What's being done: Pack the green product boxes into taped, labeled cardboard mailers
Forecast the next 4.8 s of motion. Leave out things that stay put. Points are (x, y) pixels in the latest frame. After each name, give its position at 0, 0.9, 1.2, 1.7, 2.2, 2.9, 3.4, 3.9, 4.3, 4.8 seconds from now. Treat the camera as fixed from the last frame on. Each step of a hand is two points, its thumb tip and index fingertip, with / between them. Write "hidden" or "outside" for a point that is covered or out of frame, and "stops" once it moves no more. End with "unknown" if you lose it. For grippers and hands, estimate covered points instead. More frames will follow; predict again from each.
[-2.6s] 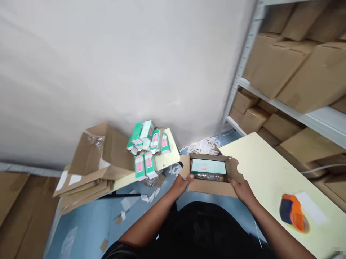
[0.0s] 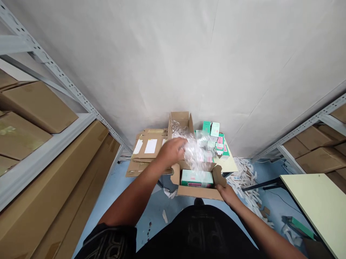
small cardboard mailer box: (198, 181) (224, 183) (259, 191) outside (342, 199) (345, 196) (341, 198) outside outside outside
clear plastic cushioning wrap: (195, 152) (226, 179) (264, 191) outside outside outside (344, 195) outside outside hidden
left hand: (182, 150)/(187, 144) (238, 194)/(231, 192) (272, 200)/(266, 189) (345, 189)/outside (326, 187)/(332, 188) (330, 183)/(337, 187) (329, 185)/(337, 187) (335, 186)/(338, 182) (339, 184)/outside (329, 183)/(339, 189)
right hand: (217, 185)/(215, 189) (244, 194)/(240, 198) (284, 209)/(279, 214) outside outside outside outside outside outside outside

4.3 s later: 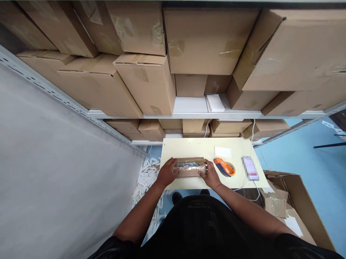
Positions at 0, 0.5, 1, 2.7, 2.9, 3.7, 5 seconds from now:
orange and blue tape dispenser: (224, 167) (224, 167) (214, 164) (191, 167) (191, 167) (223, 165) (221, 165)
left hand: (178, 169)/(179, 158) (178, 172)/(182, 165) (179, 172)/(184, 168) (172, 166)/(174, 168) (172, 168)/(171, 165) (182, 174)/(180, 161) (178, 165)/(173, 157)
right hand: (200, 171)/(204, 158) (223, 171)/(225, 172) (215, 164)/(217, 170) (190, 166)/(197, 167) (189, 166)/(196, 167) (220, 164)/(230, 167) (220, 169)/(222, 169)

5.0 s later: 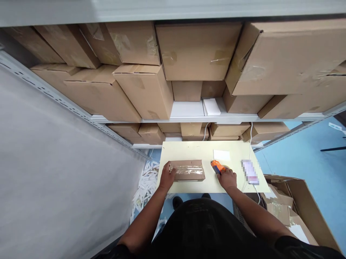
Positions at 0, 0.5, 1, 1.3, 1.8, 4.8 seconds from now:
small cardboard mailer box: (187, 170) (189, 173) (191, 167) (192, 167) (190, 164) (185, 165)
left hand: (175, 168)/(171, 160) (177, 170)/(177, 164) (183, 177)/(178, 170) (178, 174)/(175, 168) (208, 163)/(207, 161) (195, 180)/(193, 164)
right hand: (218, 173)/(220, 172) (202, 170)/(202, 174) unknown

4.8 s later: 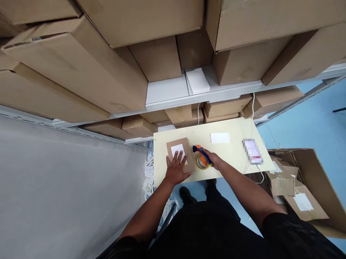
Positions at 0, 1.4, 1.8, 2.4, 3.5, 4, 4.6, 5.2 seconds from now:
orange and blue tape dispenser: hidden (199, 172) (195, 147) (199, 173) (203, 174) (205, 186) (186, 117) (158, 89)
left hand: (191, 172)/(187, 155) (186, 161)/(174, 147) (183, 170)/(179, 151) (191, 166)/(179, 150) unknown

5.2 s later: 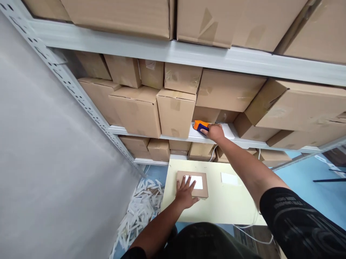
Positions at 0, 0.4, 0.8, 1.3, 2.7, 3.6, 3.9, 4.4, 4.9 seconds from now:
small cardboard mailer box: (192, 184) (192, 183) (192, 184) (192, 185) (194, 185) (201, 184) (205, 186) (200, 179) (200, 179)
orange and blue tape dispenser: (202, 127) (213, 140) (212, 147) (206, 126) (202, 125) stops
left hand: (198, 199)/(195, 181) (179, 195)/(178, 182) (183, 197)/(180, 183) (181, 200)/(179, 184) (183, 195)/(178, 181) (191, 194)/(189, 183) (191, 187)/(192, 187) (238, 181)/(236, 180) (234, 178)/(234, 179)
right hand: (202, 129)/(208, 130) (210, 153)/(212, 146) (206, 154)/(210, 148) (208, 129)/(210, 125) (210, 168)/(212, 165) (220, 183)/(215, 189) (229, 185)/(223, 191) (240, 201)/(239, 207) (246, 203)/(244, 207)

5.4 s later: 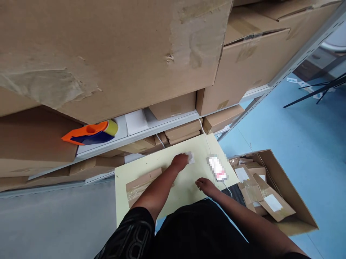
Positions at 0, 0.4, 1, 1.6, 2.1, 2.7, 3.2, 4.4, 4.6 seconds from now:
white shipping label: (190, 158) (189, 158) (191, 163) (195, 159) (197, 160) (205, 174) (167, 185) (103, 230) (107, 228)
left hand: (188, 163)/(187, 160) (186, 165)/(185, 162) (192, 157)/(193, 145) (197, 169)/(196, 153) (190, 162)/(194, 153) (193, 161)/(193, 154) (145, 195)/(148, 196) outside outside
right hand: (196, 182)/(196, 186) (192, 169)/(193, 164) (192, 167)/(193, 163) (199, 157)/(199, 156) unknown

